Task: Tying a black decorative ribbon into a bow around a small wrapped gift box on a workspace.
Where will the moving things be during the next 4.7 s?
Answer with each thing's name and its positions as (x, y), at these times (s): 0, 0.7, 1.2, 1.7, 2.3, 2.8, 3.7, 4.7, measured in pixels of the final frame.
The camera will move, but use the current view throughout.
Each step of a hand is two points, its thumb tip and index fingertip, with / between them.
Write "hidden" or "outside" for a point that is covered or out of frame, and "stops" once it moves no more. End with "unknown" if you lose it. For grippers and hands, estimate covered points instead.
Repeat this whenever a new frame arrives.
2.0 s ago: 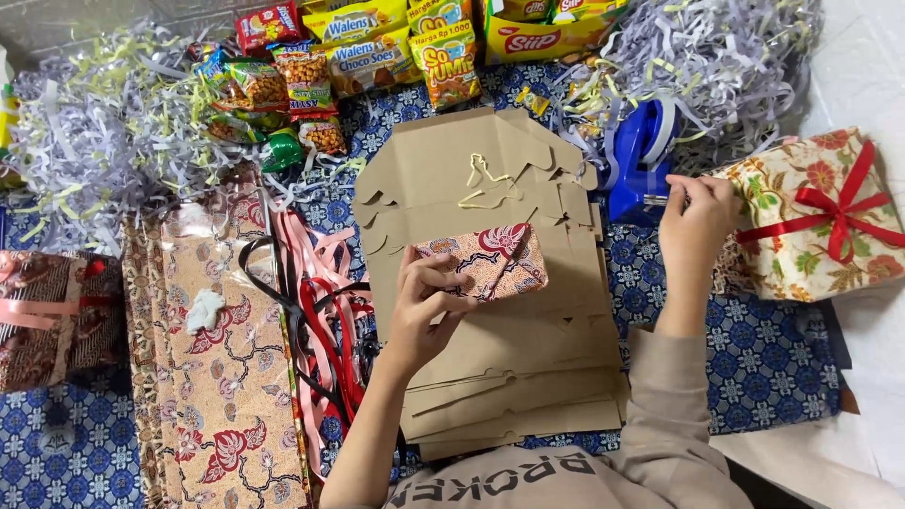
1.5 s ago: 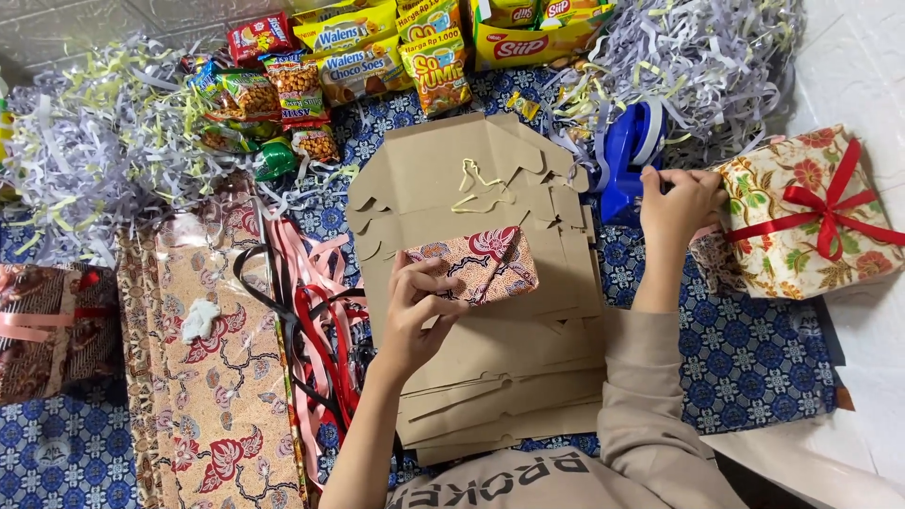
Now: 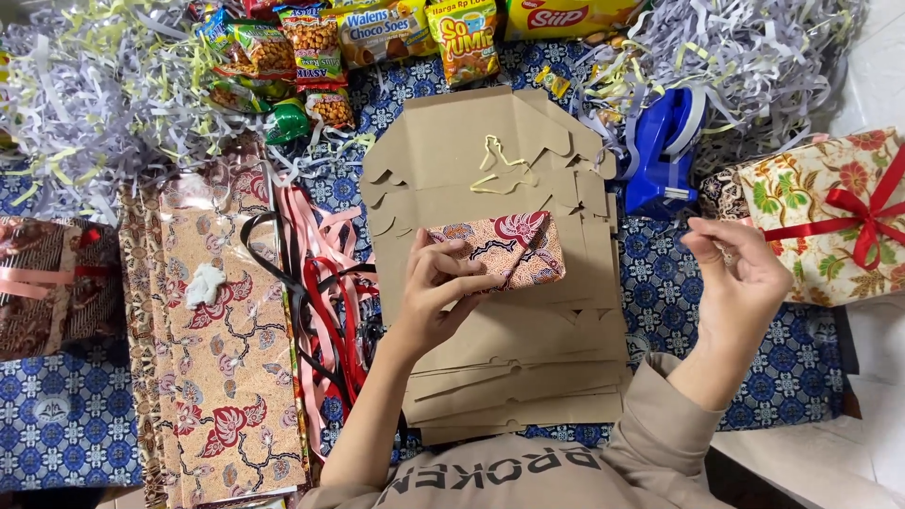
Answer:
small batik-wrapped gift box: (496, 253) (494, 256) (493, 254) (493, 252) (495, 253) (496, 261) (484, 232) (472, 227)
left hand: (483, 284)/(494, 278) (490, 291)/(488, 281) (490, 292)/(483, 284) (490, 290)/(481, 282) (487, 291)/(480, 281) (409, 288)/(434, 285) (416, 258)/(423, 223) (444, 259)/(415, 209)
right hand: (688, 230)/(699, 221) (505, 296)/(511, 294) (488, 285)/(496, 280) (483, 285)/(494, 257) (482, 291)/(487, 275) (538, 297)/(553, 236) (537, 253)/(547, 229) (470, 273)/(472, 225)

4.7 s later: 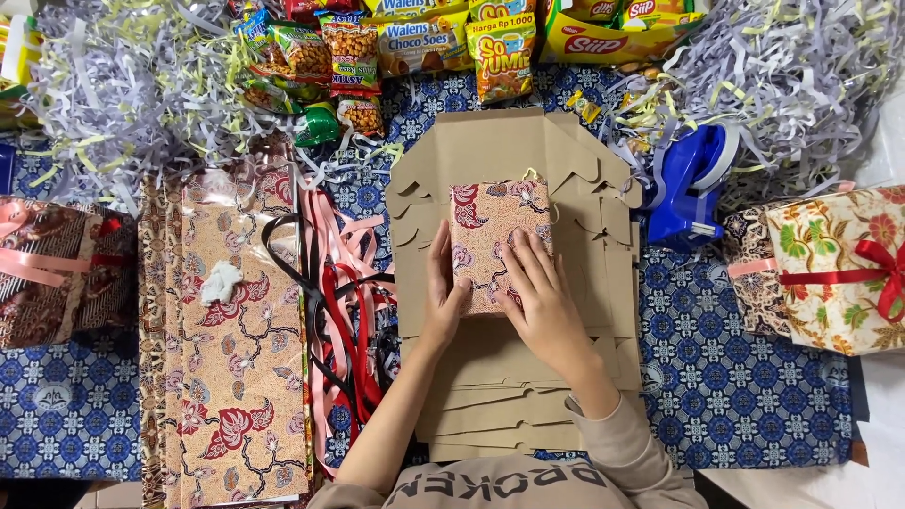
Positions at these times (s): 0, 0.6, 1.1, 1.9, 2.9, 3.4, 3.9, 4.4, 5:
small batik-wrapped gift box: (501, 247) (480, 246) (518, 245) (510, 242) stops
black ribbon: (305, 281) (305, 281) (305, 281) (305, 281) (305, 281) (305, 281) (299, 254) (442, 319) (483, 291)
pink ribbon: hidden hidden hidden hidden hidden hidden (326, 244) (390, 289) (418, 308)
left hand: (470, 278)/(444, 224) (476, 292)/(457, 230) (526, 311)/(535, 279) (517, 312)/(483, 252) (376, 311)/(377, 296) (319, 287)/(294, 276) (318, 272)/(306, 257) (462, 333)/(466, 319) (428, 309)/(437, 305)
right hand: (494, 293)/(501, 246) (558, 280)/(538, 242) (581, 285)/(591, 236) (515, 303)/(563, 243) (531, 313)/(542, 285) (399, 379)/(385, 366) (429, 368)/(414, 358) (458, 347)/(459, 301) (507, 325)/(500, 323)

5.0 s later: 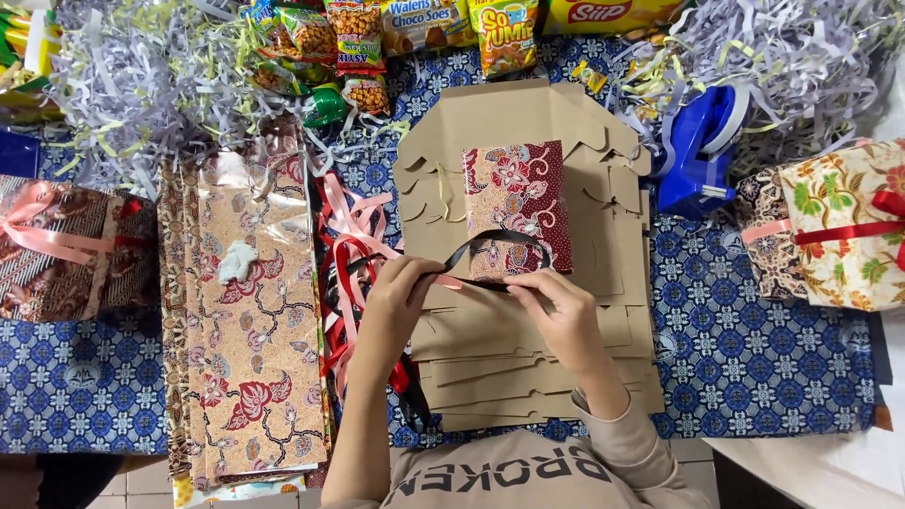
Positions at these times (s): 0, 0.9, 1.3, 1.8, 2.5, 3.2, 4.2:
black ribbon: (488, 254) (479, 283) (531, 260) (555, 307) (536, 322) (555, 314) (551, 204)
pink ribbon: (424, 276) (416, 279) (416, 279) (383, 254) (355, 240) hidden hidden
left hand: (434, 275)/(443, 270) (291, 264)/(296, 251) (352, 266)/(353, 253) (468, 299)/(460, 281) (426, 291)/(424, 267) (490, 318)/(487, 319) (407, 217)/(399, 231)
right hand: (512, 287)/(505, 285) (572, 303)/(576, 265) (713, 266)/(709, 259) (720, 247)/(713, 248) (621, 291)/(616, 284) (625, 318)/(624, 305) (710, 186)/(721, 189)

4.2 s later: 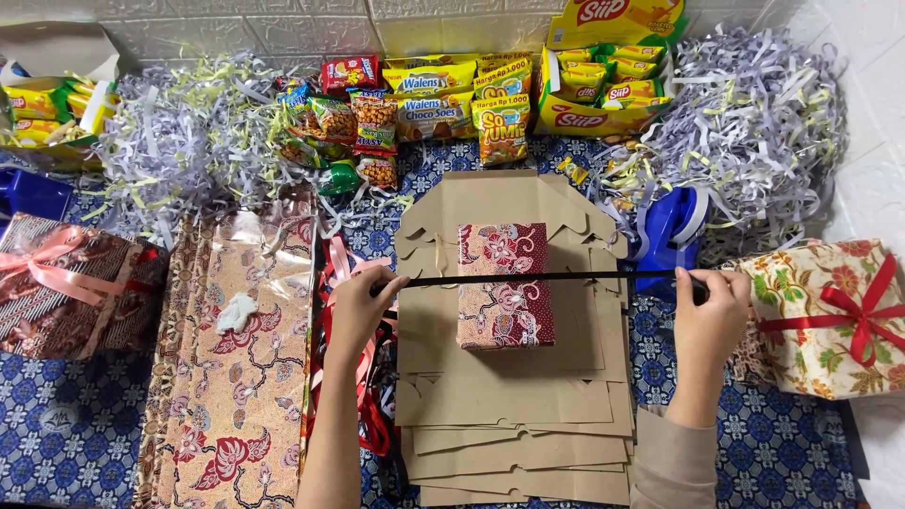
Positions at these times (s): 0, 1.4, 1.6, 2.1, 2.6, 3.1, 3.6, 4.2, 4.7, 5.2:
small batik-wrapped gift box: (503, 286) (513, 301) (528, 336) (577, 337) (496, 285) (484, 288) stops
black ribbon: (537, 277) (549, 272) (550, 268) (479, 275) (577, 278) (550, 271) (554, 294) (570, 306) (540, 289) (544, 274)
left hand: (406, 280)/(398, 292) (450, 276)/(450, 271) (446, 273)/(451, 263) (428, 297)/(442, 282) (426, 313)/(438, 298) (428, 311)/(428, 301) (425, 308)/(420, 310) (448, 267)/(444, 266) outside/(624, 457) outside
right hand: (680, 271)/(690, 275) (536, 360)/(540, 318) (587, 393)/(560, 341) (624, 395)/(633, 347) (522, 340)/(528, 302) (571, 279)/(566, 258) (575, 305)/(576, 306) (631, 310)/(630, 294) (524, 210)/(522, 208) (565, 191)/(550, 185)

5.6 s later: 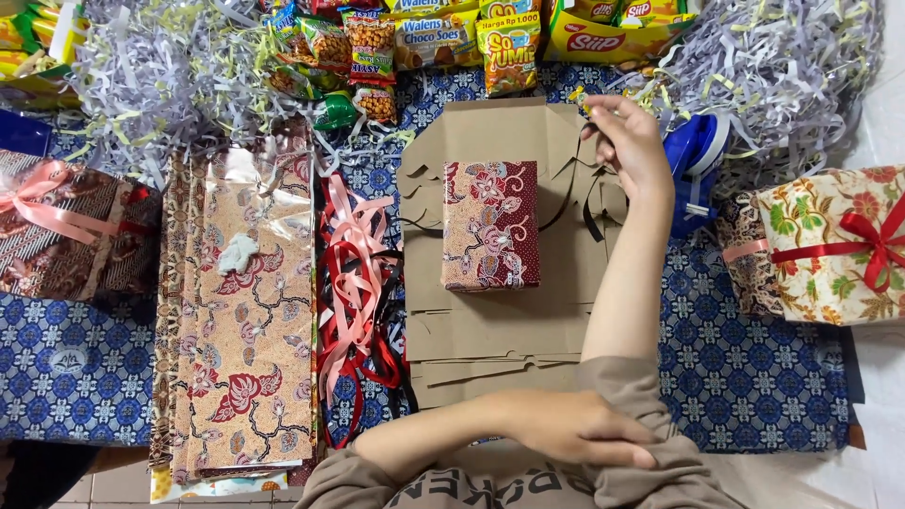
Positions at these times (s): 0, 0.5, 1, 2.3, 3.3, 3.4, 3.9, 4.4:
small batik-wrapped gift box: (491, 225) (491, 225) (491, 225) (503, 228) (527, 249) stops
black ribbon: (557, 209) (559, 229) (567, 223) (534, 200) (550, 211) (548, 208) (556, 187) (596, 171)
left hand: (643, 465)/(628, 465) (399, 233)/(395, 214) (406, 197)/(424, 197) (501, 215)/(449, 174) (540, 222)/(551, 225) (539, 209)/(554, 212) (551, 180)/(568, 176) (573, 175)/(595, 151)
right hand: (593, 113)/(585, 104) (641, 214)/(639, 197) (688, 209)/(687, 196) (563, 185)/(557, 182) (560, 198)/(556, 189) (573, 194)/(575, 170) (599, 210)/(594, 189) (587, 175)/(601, 175)

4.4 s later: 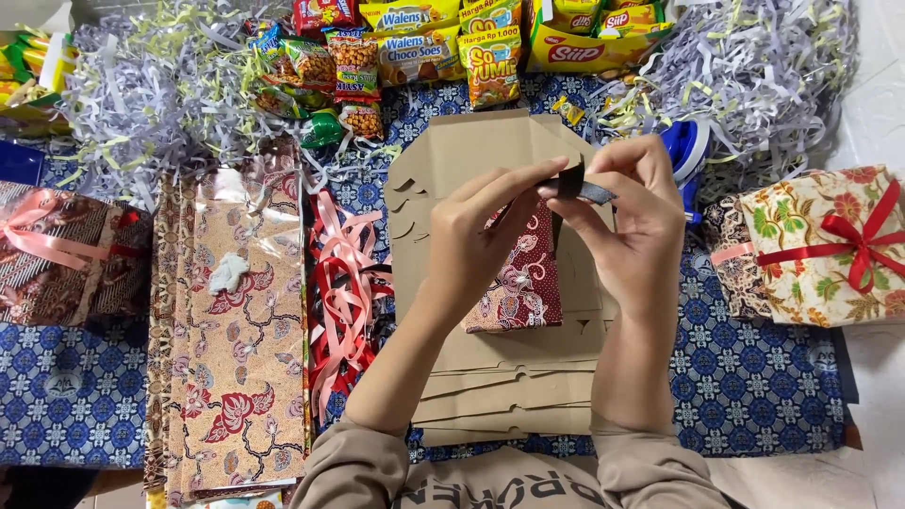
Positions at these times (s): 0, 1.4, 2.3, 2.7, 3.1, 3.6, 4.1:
black ribbon: (563, 187) (541, 203) (543, 227) (533, 231) (519, 236) (514, 244) (512, 247)
left hand: (542, 191)/(560, 168) (514, 191)/(541, 185) (543, 243)/(541, 246) (511, 251)/(518, 254) (456, 281)/(469, 299) (442, 315)/(447, 339) (467, 349)/(478, 339)
right hand: (553, 191)/(567, 190) (575, 223)/(600, 227) (564, 222)/(568, 152) (562, 198)/(563, 185) (600, 173)/(594, 172) (603, 173)/(595, 171) (571, 182)/(575, 169)

